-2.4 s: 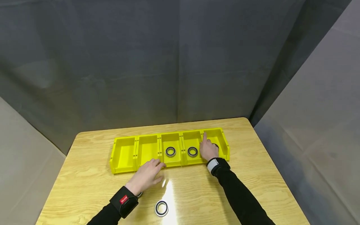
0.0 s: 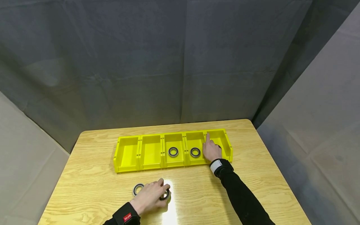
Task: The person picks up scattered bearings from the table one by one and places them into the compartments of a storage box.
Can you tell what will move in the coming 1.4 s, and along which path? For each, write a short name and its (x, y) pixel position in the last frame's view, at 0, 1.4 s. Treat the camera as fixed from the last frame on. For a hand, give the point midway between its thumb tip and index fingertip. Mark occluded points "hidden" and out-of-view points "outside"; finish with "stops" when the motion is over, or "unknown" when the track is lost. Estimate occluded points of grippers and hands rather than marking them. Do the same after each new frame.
black and silver ring bearing: (164, 194) (151, 150)
left hand: (169, 194) (156, 150)

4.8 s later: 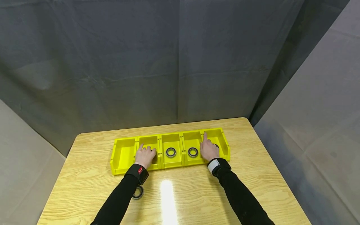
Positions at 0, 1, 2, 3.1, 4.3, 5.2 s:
left hand: (155, 153) (154, 155) (146, 169) (146, 187) (145, 191) (143, 187)

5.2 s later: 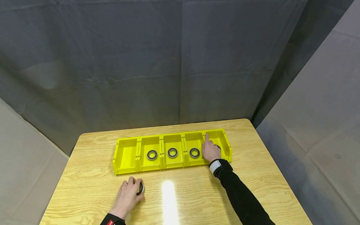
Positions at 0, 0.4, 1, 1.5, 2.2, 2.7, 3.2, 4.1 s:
black and silver ring bearing: (138, 187) (134, 183) (129, 173) (127, 163) (127, 158) (129, 155) (130, 156) (130, 159)
left hand: (145, 187) (140, 181) (134, 171) (133, 162) (133, 156) (134, 154) (135, 155) (136, 158)

